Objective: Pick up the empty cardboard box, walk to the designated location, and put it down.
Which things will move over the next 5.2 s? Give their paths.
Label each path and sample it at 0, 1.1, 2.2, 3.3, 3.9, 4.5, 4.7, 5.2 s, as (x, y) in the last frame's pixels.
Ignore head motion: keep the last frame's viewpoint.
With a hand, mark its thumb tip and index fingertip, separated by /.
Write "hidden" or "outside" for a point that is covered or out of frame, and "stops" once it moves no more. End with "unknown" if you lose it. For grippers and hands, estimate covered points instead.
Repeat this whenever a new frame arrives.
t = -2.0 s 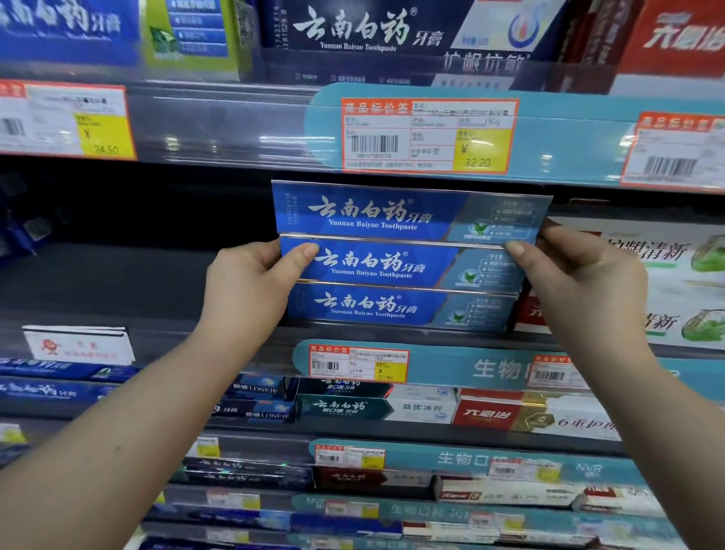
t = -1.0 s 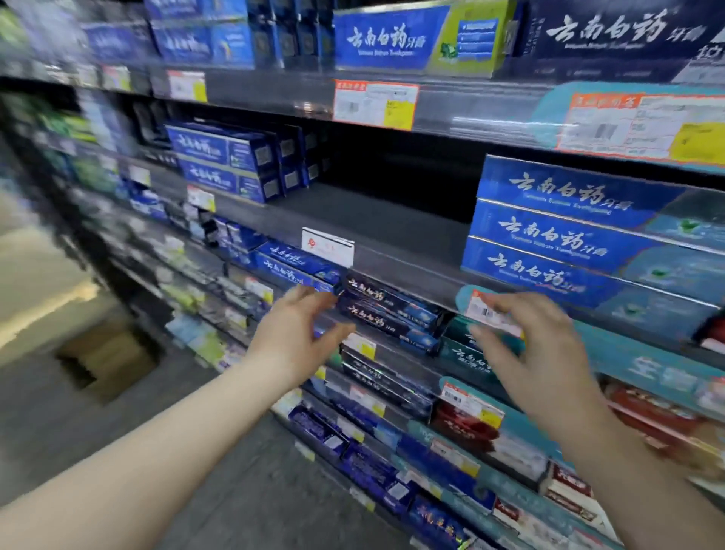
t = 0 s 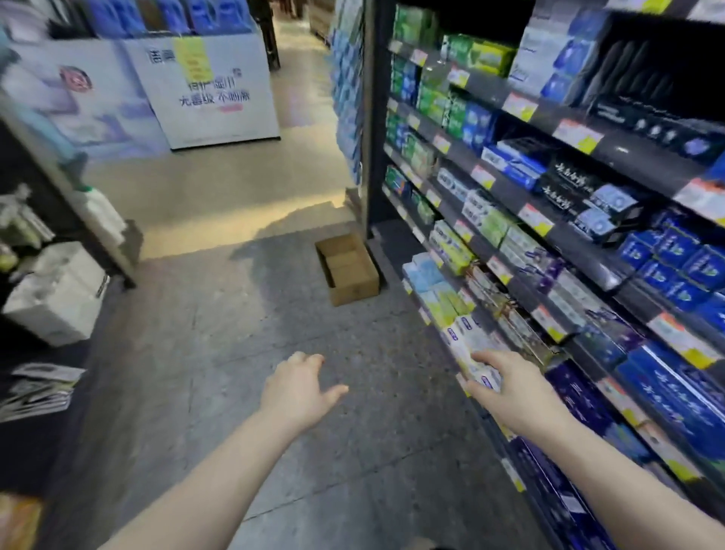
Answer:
empty open cardboard box: (347, 268) (347, 268) (347, 268) (347, 266) (342, 261) (337, 208) (337, 190) (306, 185)
left hand: (349, 382)/(321, 355) (266, 205)/(258, 201) (324, 196)/(326, 193) (331, 247)/(335, 234) (331, 239)/(331, 232) (328, 178)/(332, 176) (330, 158)/(336, 158) (312, 135)/(339, 147)
right hand: (462, 378)/(468, 350) (317, 193)/(326, 192) (347, 206)/(356, 211) (348, 281)/(360, 287) (345, 271)/(357, 281) (341, 214)/(354, 228) (335, 193)/(345, 208) (273, 189)/(268, 206)

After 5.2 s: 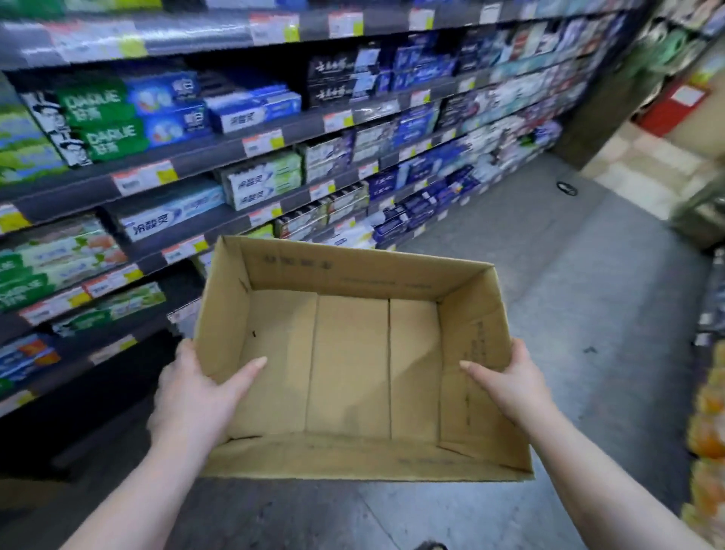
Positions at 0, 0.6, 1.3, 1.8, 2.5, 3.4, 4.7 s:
empty open cardboard box: (357, 361) (653, 348) outside outside outside outside outside
left hand: (265, 355)/(201, 337) (589, 301)/(492, 271) (677, 200)/(622, 182) outside/(668, 169) outside/(682, 135) outside/(712, 114) (721, 138)/(704, 137)
right hand: (461, 362)/(497, 344) outside outside outside outside outside outside

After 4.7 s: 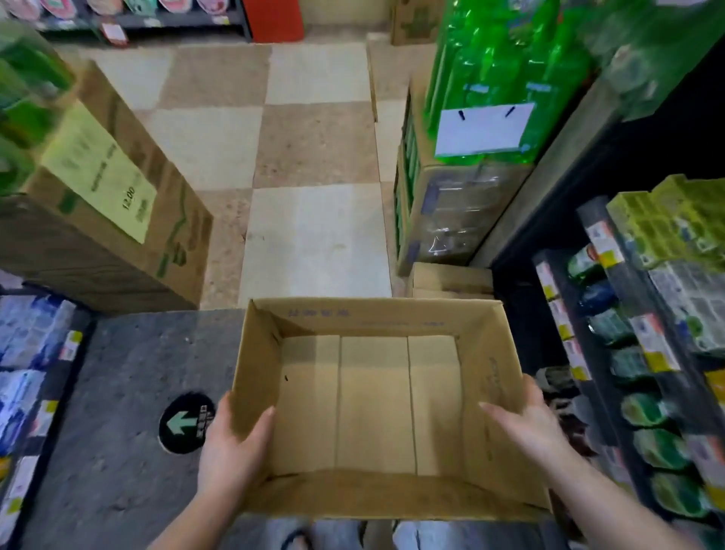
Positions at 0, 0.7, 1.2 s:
empty open cardboard box: (381, 406) (392, 358) (392, 366)
left hand: (274, 400)/(235, 388) (333, 352)/(324, 342) (338, 371)/(331, 359)
right hand: (475, 402)/(517, 372) (443, 372)/(465, 362) (439, 385)/(452, 371)

